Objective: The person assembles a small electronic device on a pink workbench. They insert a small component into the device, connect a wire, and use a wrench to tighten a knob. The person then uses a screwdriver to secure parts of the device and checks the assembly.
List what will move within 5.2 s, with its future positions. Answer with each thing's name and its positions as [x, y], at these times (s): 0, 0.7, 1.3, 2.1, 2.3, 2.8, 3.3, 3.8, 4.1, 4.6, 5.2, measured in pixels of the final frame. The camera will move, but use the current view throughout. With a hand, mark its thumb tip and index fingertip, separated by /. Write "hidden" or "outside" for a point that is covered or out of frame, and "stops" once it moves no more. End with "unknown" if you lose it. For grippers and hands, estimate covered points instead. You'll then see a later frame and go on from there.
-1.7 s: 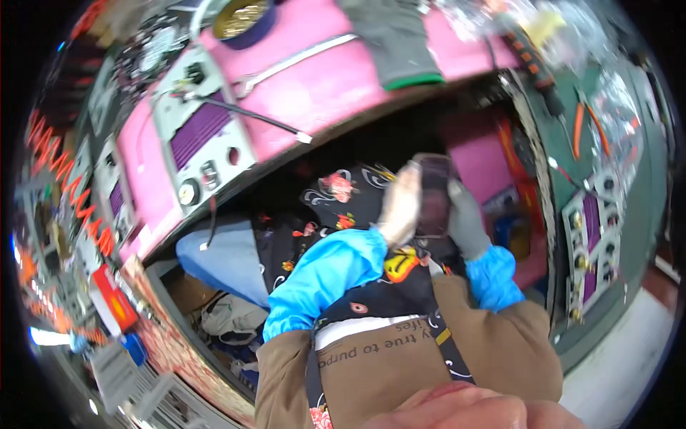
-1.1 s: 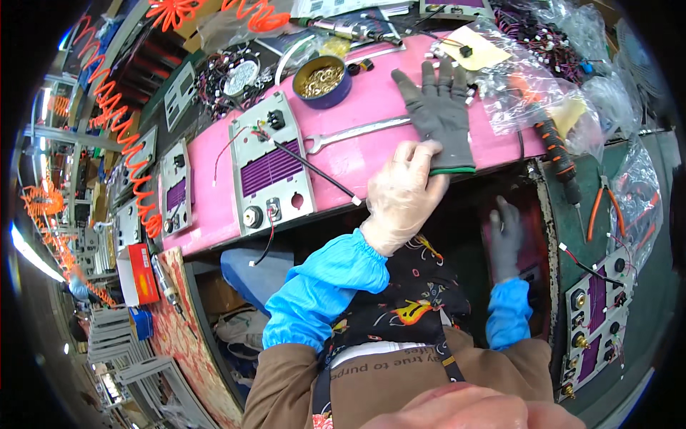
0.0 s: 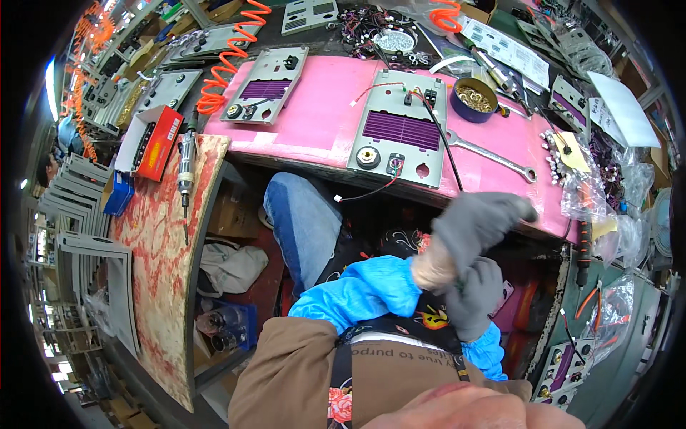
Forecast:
black socket connector with brass stem: hidden hidden hidden hidden hidden hidden [507, 3] [529, 93] [519, 103] [499, 103] [478, 105]
left hand: [521, 219]/[532, 214] [287, 211]/[312, 156] [364, 42]/[373, 42] [385, 70]/[388, 76] [386, 72]/[388, 78] [385, 71]/[387, 76] [385, 63]/[388, 67] [386, 16]/[387, 9] [484, 121]/[485, 109] [500, 94]/[486, 86] [482, 91]/[473, 104]
right hand: [448, 281]/[461, 269] [353, 293]/[367, 285] [495, 169]/[495, 158] [490, 11]/[485, 10] [479, 11]/[478, 10] [464, 6]/[470, 4] [495, 2]/outside [545, 83]/[525, 96] [534, 97]/[511, 96] [512, 102]/[494, 98] [502, 115]/[498, 91]

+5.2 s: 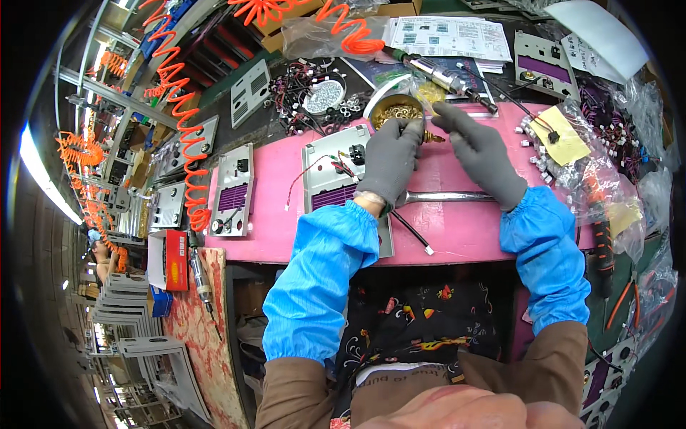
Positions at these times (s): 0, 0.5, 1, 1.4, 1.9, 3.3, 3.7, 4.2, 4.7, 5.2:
black socket connector with brass stem: [422, 136] [421, 134] [421, 138] [424, 146] [423, 146] [428, 136] [417, 131] [416, 129] [397, 275] [389, 295]
brass hex nut: hidden hidden hidden hidden hidden [437, 138] [438, 148] [435, 154] stops
left hand: [418, 120]/[418, 135] [420, 120]/[417, 133] [424, 124]/[415, 136] [426, 130]/[416, 143] [426, 133]/[413, 141] [419, 117]/[422, 137] [433, 130]/[423, 133] [428, 134]/[417, 120] [406, 291]/[395, 251] [380, 286]/[394, 273]
right hand: [452, 136]/[436, 110] [458, 141]/[435, 115] [455, 143]/[434, 121] [454, 144]/[435, 125] [454, 143]/[438, 122] [446, 134]/[442, 145] [447, 138]/[434, 126] [458, 132]/[444, 117] [420, 266]/[407, 276] [394, 339]/[399, 320]

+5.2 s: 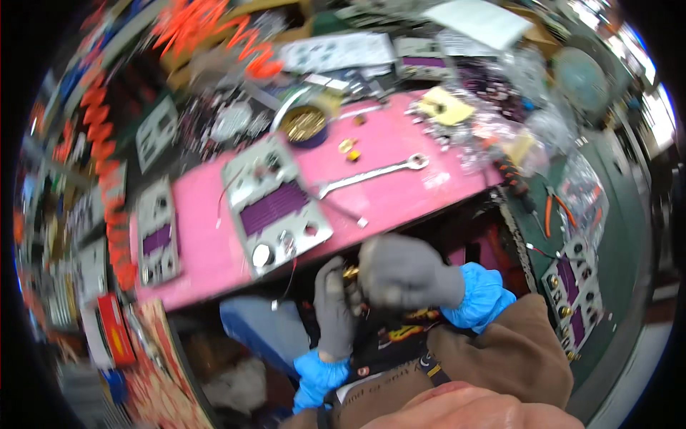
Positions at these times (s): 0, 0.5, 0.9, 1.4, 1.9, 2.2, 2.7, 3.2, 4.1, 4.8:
black socket connector with brass stem: [348, 275] [362, 273] [365, 265] hidden hidden hidden [410, 279] [399, 271] [342, 278] [324, 265]
left hand: [335, 272]/[341, 259] [348, 270]/[364, 260] [356, 260]/[372, 250] [352, 227]/[375, 233] [349, 265]/[374, 267] [370, 275]/[386, 293] [393, 271]/[408, 285] [390, 267]/[409, 273] [329, 279]/[352, 277] [307, 276]/[328, 274]
right hand: [372, 307]/[369, 289] [381, 272]/[377, 264] [381, 274]/[379, 263] [354, 240]/[340, 232] [377, 279]/[354, 268] [393, 289]/[382, 282] [425, 284]/[423, 272] [433, 283]/[426, 272] [413, 250]/[404, 236] [288, 195]/[283, 195]

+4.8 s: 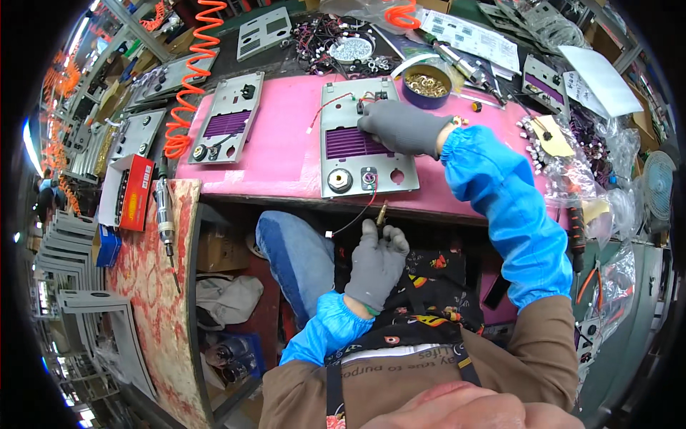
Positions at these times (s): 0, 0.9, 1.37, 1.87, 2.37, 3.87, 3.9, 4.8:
grey panel with purple grille and wires: [362, 140] [365, 178] [359, 173] [352, 172] [364, 173] [368, 141] [365, 139] [362, 139]
black socket connector with brass stem: [382, 218] [402, 228] [373, 214] [366, 207] [385, 215] [398, 172] stops
left hand: [360, 221]/[381, 228] [403, 254]/[408, 240] [366, 224]/[379, 217] [365, 215]/[379, 211] [395, 239]/[395, 230] [374, 169]/[396, 179] [378, 163]/[399, 176] [376, 167]/[402, 181]
right hand: [379, 136]/[374, 135] [386, 184]/[368, 174] [373, 181]/[375, 179] [368, 180]/[369, 176] [385, 176]/[373, 165] [419, 149]/[398, 126] [424, 145]/[403, 121] [413, 161]/[396, 141]

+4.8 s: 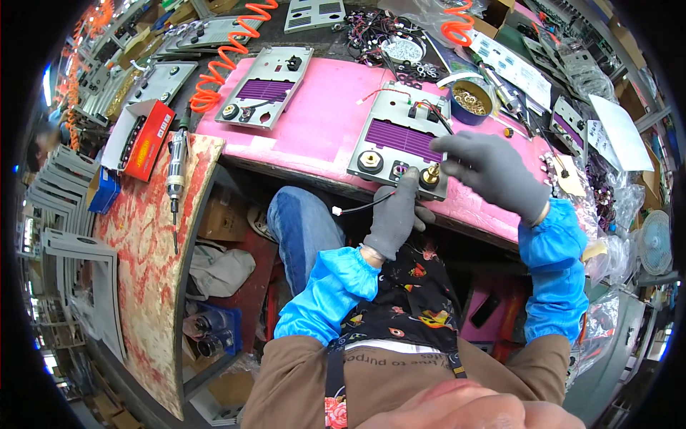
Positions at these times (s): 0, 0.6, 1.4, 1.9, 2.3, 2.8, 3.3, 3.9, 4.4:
left hand: [411, 168]/[430, 186] [411, 171]/[427, 189] [402, 168]/[415, 184] [410, 171]/[429, 189] [412, 171]/[429, 191] [412, 175]/[428, 194] [405, 171]/[423, 194] [410, 172]/[429, 193] [409, 172]/[430, 192]
right hand: [450, 169]/[438, 147] [489, 92]/[486, 88] [474, 88]/[473, 89] [443, 178]/[442, 161] [451, 169]/[452, 153] [442, 187]/[431, 159] [429, 185]/[412, 167] [430, 178]/[435, 169] [430, 180]/[428, 167]

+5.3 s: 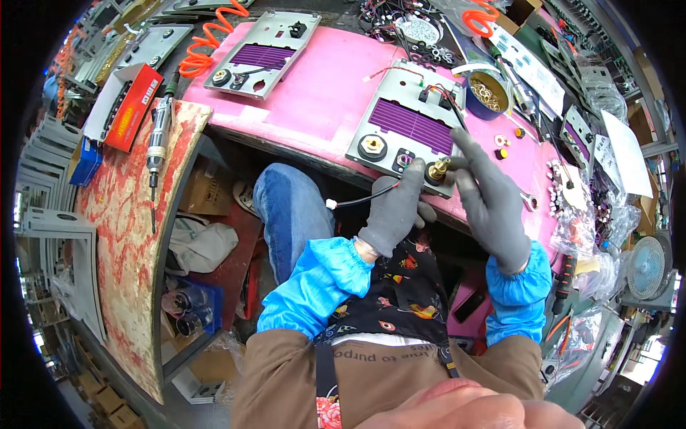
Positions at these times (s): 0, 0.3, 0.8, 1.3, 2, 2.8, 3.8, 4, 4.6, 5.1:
grey panel with purple grille and wires: [412, 125] [412, 128] [412, 126] [412, 125] [409, 123] [414, 124] [377, 108] [377, 66] [366, 62] [329, 62]
steel combination wrench: [525, 197] [525, 197] [525, 197] [525, 197] [525, 197] [525, 197] [513, 181] [502, 181] [558, 185] [547, 156]
black socket connector with brass stem: [436, 172] [436, 173] [434, 173] [435, 171] hidden hidden [389, 169] [409, 123] [409, 112] [361, 95]
left hand: [420, 162]/[432, 183] [420, 163]/[431, 186] [418, 162]/[430, 184] [417, 161]/[430, 182] [409, 160]/[424, 186] [280, 115]/[283, 112] [332, 115]/[343, 121] [332, 91]/[342, 90] [334, 86]/[352, 82] [309, 90]/[329, 90]
right hand: [463, 172]/[460, 139] [472, 185]/[465, 153] [465, 186]/[461, 157] [469, 168]/[465, 137] [436, 181]/[432, 167] [415, 163]/[419, 162] [524, 202]/[526, 195] [523, 209]/[524, 201] [560, 194]/[561, 178] [498, 144]/[497, 135]

